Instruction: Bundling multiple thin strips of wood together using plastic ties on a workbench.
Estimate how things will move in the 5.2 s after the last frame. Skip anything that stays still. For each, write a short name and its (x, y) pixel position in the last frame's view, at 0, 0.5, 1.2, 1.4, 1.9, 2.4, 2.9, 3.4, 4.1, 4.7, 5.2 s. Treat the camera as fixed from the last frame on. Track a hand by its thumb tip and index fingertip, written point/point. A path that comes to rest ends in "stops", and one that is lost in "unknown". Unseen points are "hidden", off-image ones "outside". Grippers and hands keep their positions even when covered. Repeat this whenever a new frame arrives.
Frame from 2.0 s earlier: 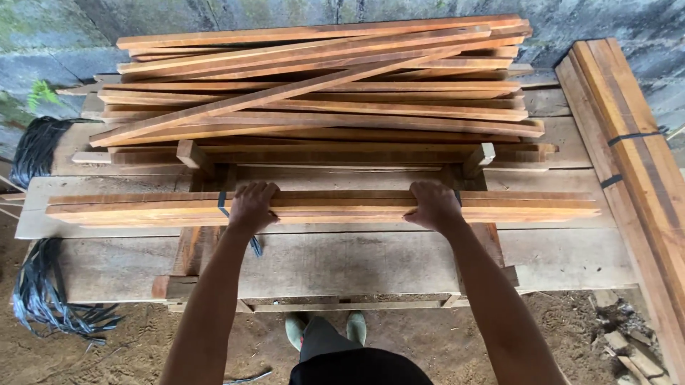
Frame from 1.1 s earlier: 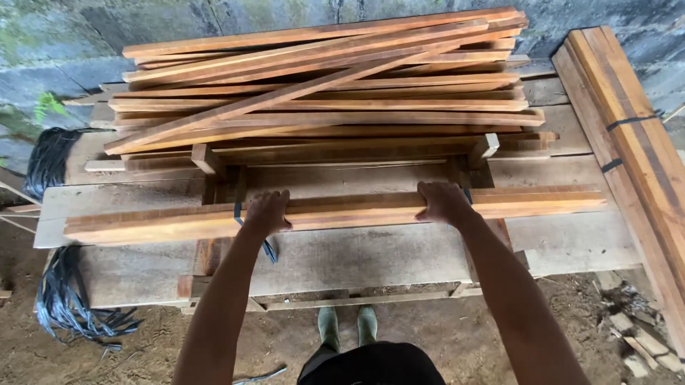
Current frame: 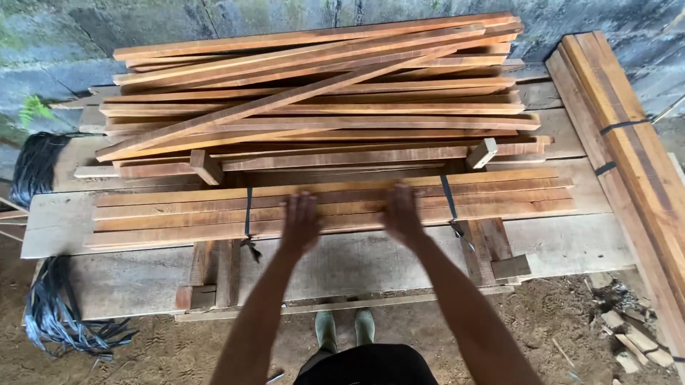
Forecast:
tied bundle of wood strips: (337, 207) (339, 204) (339, 203) (339, 205) (338, 209) (339, 195) (334, 188) (339, 187) (336, 191) (337, 192) (336, 204)
left hand: (315, 223)/(318, 219) (283, 228)/(310, 199) (287, 234)/(292, 198) (272, 227)/(293, 198) (267, 228)/(293, 201) (265, 199)/(277, 189) (328, 204)/(318, 170) (310, 198)/(320, 169) (280, 210)/(271, 184) (280, 212)/(272, 178) (276, 225)/(269, 192)
right hand: (376, 215)/(388, 189) (401, 224)/(389, 188) (409, 220)/(402, 185) (420, 211)/(402, 185) (421, 216)/(408, 189) (426, 191)/(421, 177) (360, 197)/(367, 166) (387, 187)/(380, 170) (419, 194)/(420, 171) (419, 198)/(419, 175) (425, 212)/(419, 186)

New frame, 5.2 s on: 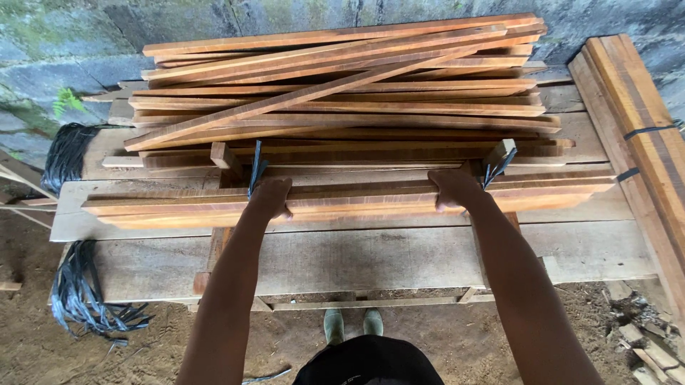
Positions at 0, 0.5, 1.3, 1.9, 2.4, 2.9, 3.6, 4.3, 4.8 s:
tied bundle of wood strips: (351, 201) (351, 208) (347, 195) (345, 187) (347, 187) (346, 192) (350, 171) (503, 189) outside
left hand: (291, 218)/(285, 186) (291, 223)/(286, 189) (287, 201)/(284, 181) (296, 200)/(289, 185) (324, 215)/(330, 221) (305, 197)/(314, 203) (310, 181)/(316, 183) (426, 170)/(424, 165) (582, 216)/(570, 203)
right hand: (440, 211)/(434, 186) (440, 218)/(435, 187) (409, 210)/(421, 174) (405, 198)/(417, 171) (382, 161)/(389, 161) (370, 162)/(385, 179) (387, 148)/(419, 158) (579, 213)/(631, 236) outside

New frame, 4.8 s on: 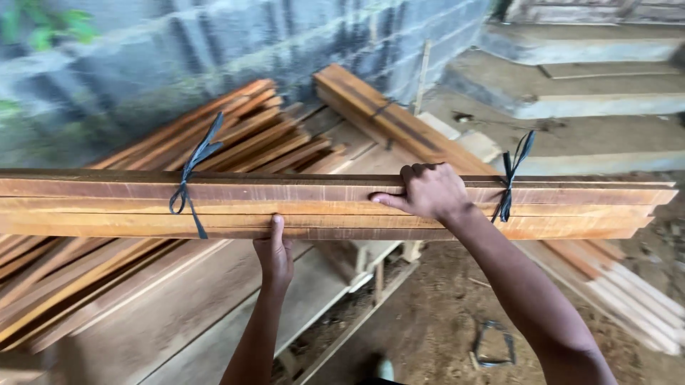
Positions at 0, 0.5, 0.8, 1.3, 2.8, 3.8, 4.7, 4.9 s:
tied bundle of wood strips: (337, 206) (414, 205) (423, 185) (422, 158) (441, 165) (435, 163) (431, 170) (428, 169)
left hand: (277, 217)/(273, 211) (361, 204)/(360, 201) (376, 177)/(374, 184) (379, 135)/(376, 140) (403, 126)/(392, 133) (405, 132)/(404, 135) (423, 148)/(406, 153) (419, 151)/(407, 157)
right hand: (376, 201)/(416, 188) (469, 204)/(501, 203) (481, 178)/(510, 196) (461, 138)/(481, 159) (475, 142)/(487, 161) (469, 135)/(479, 156) (453, 135)/(462, 146) (449, 134)/(458, 145)

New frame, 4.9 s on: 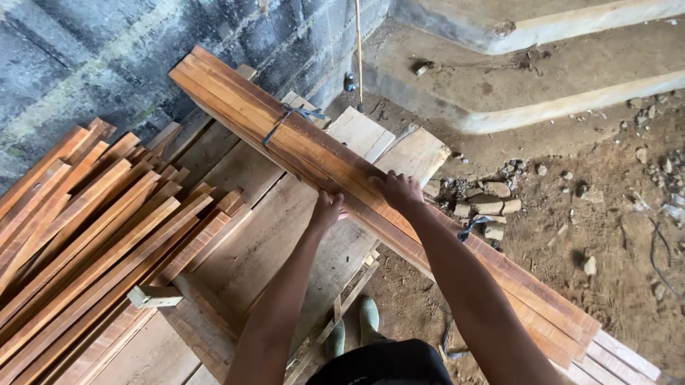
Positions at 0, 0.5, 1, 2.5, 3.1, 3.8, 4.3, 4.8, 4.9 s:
tied bundle of wood strips: (366, 190) (363, 194) (339, 20) stops
left hand: (341, 193)/(332, 191) (328, 209)/(318, 196) (251, 256)/(247, 236) outside outside outside outside outside outside
right hand: (371, 180)/(392, 179) (363, 181)/(379, 168) (287, 247)/(294, 210) outside outside outside outside outside outside

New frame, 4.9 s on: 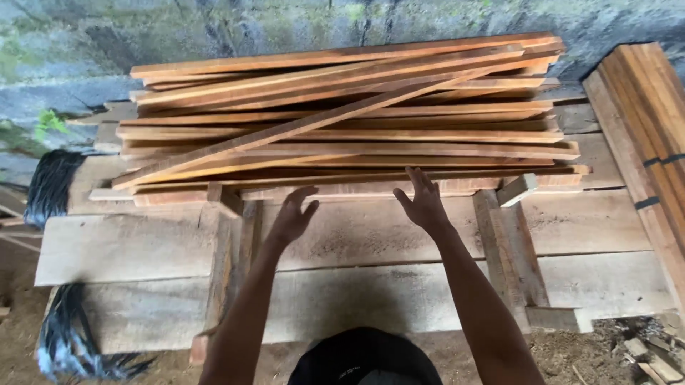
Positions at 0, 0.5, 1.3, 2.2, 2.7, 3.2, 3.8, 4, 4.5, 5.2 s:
thin orange-brown wood strip: (342, 53) (342, 53) (342, 53) (340, 76) (340, 86) (346, 94) (343, 110) (340, 116) (335, 126) (329, 136)
left hand: (317, 204)/(317, 191) (305, 149)/(303, 138) (282, 75)/(279, 61) (293, 78)/(281, 76) (298, 86)/(293, 86) (303, 101)/(289, 88) (294, 104)/(283, 100) (291, 109)/(281, 107) (296, 132)/(280, 114) (289, 138)/(277, 122)
right hand: (394, 191)/(410, 168) (398, 149)/(410, 126) (390, 70)/(398, 51) (385, 62)/(401, 60) (384, 67)/(396, 68) (387, 90)/(404, 86) (395, 110)/(408, 96) (395, 115)/(405, 101) (394, 128)/(406, 110) (407, 133)/(415, 128)

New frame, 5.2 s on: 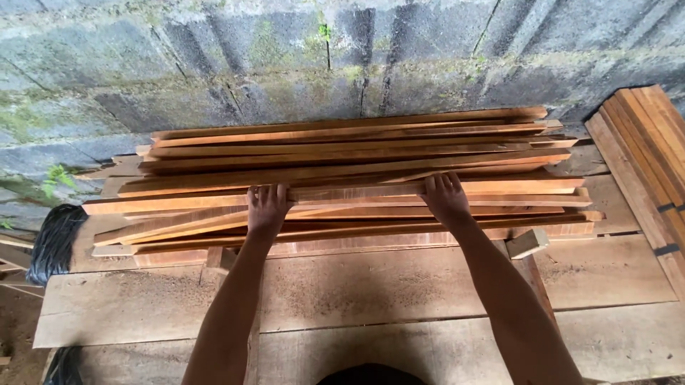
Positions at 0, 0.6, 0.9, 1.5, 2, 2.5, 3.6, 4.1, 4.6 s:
thin orange-brown wood strip: (337, 194) (346, 224) (356, 243) (360, 271) (358, 297) (358, 307) (360, 296) (356, 284) (361, 278)
left hand: (294, 197)/(283, 182) (276, 229)/(266, 219) (300, 259)/(275, 241) (286, 269)/(275, 263) (306, 312)/(284, 299) (309, 319)/(295, 301) (320, 304)/(304, 291) (318, 288)/(305, 272) (320, 284)/(305, 271)
right hand: (421, 190)/(429, 185) (441, 220)/(443, 216) (443, 250)/(455, 233) (455, 268)/(466, 264) (440, 302)/(453, 285) (436, 312)/(440, 294) (415, 300)/(430, 286) (409, 285)/(419, 266) (405, 285)/(421, 267)

